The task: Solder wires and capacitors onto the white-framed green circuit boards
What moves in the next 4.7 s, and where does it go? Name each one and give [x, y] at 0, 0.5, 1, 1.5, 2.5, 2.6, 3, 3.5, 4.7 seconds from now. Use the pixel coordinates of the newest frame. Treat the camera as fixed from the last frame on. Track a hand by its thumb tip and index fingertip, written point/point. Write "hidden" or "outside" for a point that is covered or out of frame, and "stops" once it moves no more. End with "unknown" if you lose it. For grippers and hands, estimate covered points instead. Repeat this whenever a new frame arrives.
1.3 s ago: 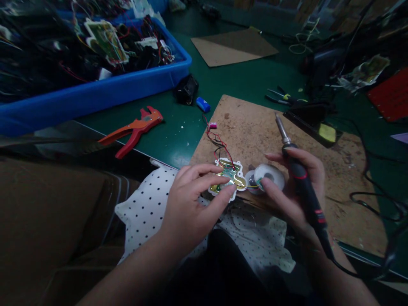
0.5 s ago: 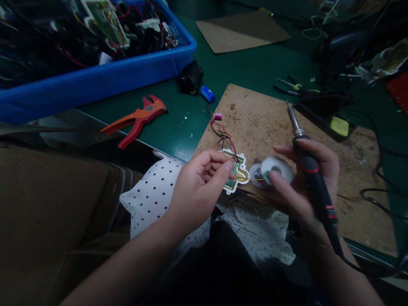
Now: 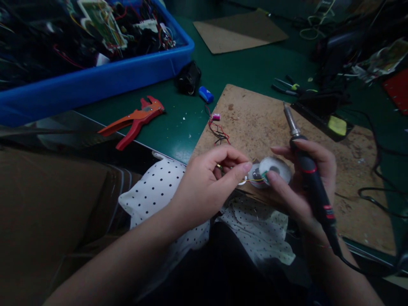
black and red soldering iron: [309, 168] [314, 164] [318, 163] [322, 160] [358, 180] [361, 181] [339, 189] [334, 189] [339, 189]
white-framed green circuit board with wires: [232, 172] [235, 178] [235, 175] [236, 177] [240, 180] stops
left hand: [249, 167]/[248, 168] [255, 178]/[258, 181] [256, 176]/[258, 179] [257, 184]/[260, 187] [257, 180]/[259, 185] stops
right hand: [266, 180]/[297, 144] [269, 179]/[297, 144] [268, 180]/[298, 144] [271, 179]/[306, 143] unknown

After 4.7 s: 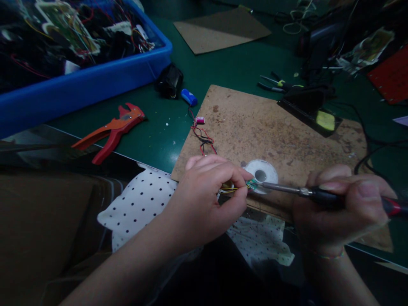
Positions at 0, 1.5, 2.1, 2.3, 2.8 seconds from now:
black and red soldering iron: [326, 197] outside outside stops
white-framed green circuit board with wires: [224, 189] [226, 189] [224, 194] [219, 187] [221, 177]
left hand: [240, 189]/[243, 194] [237, 188]/[243, 197] [242, 190]/[246, 194] [241, 197]/[237, 172] [234, 156]/[231, 165]
right hand: [355, 184]/[327, 196] outside [355, 122]/[356, 116] outside [312, 189]/[305, 182]

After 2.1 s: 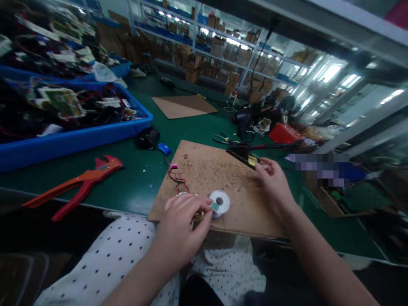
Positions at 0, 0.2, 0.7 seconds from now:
white-framed green circuit board with wires: [196, 218] [192, 214] [193, 205]
left hand: [208, 212]/[211, 214] [208, 217]/[203, 200] [200, 189]/[199, 196]
right hand: [258, 164]/[261, 160] [288, 190]/[289, 186] [245, 203]/[244, 200]

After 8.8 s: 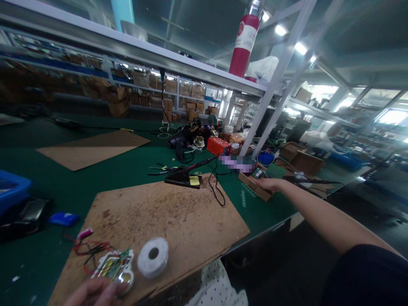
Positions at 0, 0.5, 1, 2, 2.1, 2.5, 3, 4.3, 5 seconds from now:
white-framed green circuit board with wires: hidden hidden [113, 270] [102, 277] [102, 277] [91, 276] [93, 274] [86, 279] [94, 272]
black heat-shrink sleeve: hidden hidden [239, 178] [184, 185] [171, 184] [144, 199] hidden [150, 210] [153, 205]
bunch of black heat-shrink pieces: hidden hidden [240, 181] [194, 204] stops

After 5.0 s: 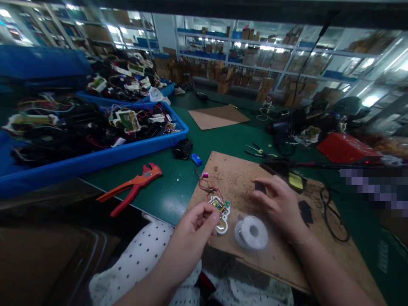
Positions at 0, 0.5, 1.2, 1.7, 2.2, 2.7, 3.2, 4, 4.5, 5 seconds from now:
white-framed green circuit board with wires: [219, 212] [221, 208] [225, 191] [230, 199] [231, 202] [234, 201] [236, 198] [248, 203] [266, 208] [293, 217]
black heat-shrink sleeve: [260, 186] [256, 184] [252, 183] [251, 183] [249, 187] [242, 197] [242, 197] hidden hidden hidden
left hand: [220, 211]/[221, 219] [229, 205]/[228, 210] [243, 193]/[244, 198] [242, 193]/[241, 201] [241, 193]/[241, 197] [238, 205]/[238, 190] [242, 202]/[242, 186] [255, 194]/[258, 191] [273, 214]/[274, 219] [274, 216]/[280, 212]
right hand: [252, 190]/[253, 182] [268, 174]/[251, 184] [256, 178]/[248, 176] [256, 179]/[247, 176] [253, 184]/[244, 180] [242, 200]/[242, 192] [246, 188]/[239, 190] [248, 205]/[240, 185] [279, 219]/[266, 207] [289, 228]/[295, 219]

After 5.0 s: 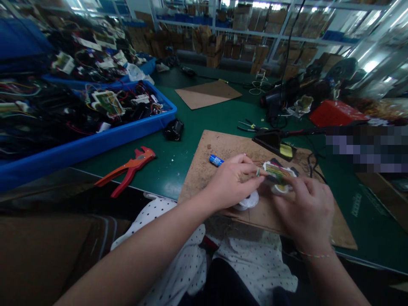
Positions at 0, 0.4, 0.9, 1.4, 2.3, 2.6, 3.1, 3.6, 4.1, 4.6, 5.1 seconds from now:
white-framed green circuit board with wires: [279, 177] [265, 182] [265, 179] [263, 181] stops
black plastic housing with wires: [174, 130] [174, 130] [174, 130] [177, 129] [197, 205] [186, 217] [193, 232] [190, 194] [202, 187] [207, 179] [204, 176]
left hand: [262, 178]/[268, 174] [250, 185]/[258, 186] [243, 196]/[262, 193] [182, 130]/[177, 125] [186, 205]/[191, 212] [177, 216]/[180, 228] [175, 210]/[175, 224] [184, 180]/[183, 191] [198, 182]/[202, 178] [221, 189]/[229, 182] [226, 192]/[237, 187]
right hand: [277, 189]/[282, 181] [269, 199]/[265, 184] [257, 199]/[255, 181] [269, 199]/[276, 176] [200, 196]/[199, 195] [197, 212]/[199, 213] [229, 200]/[232, 192] [358, 187]/[377, 183] [311, 189]/[322, 186] [289, 204]/[295, 190] [271, 196]/[267, 192]

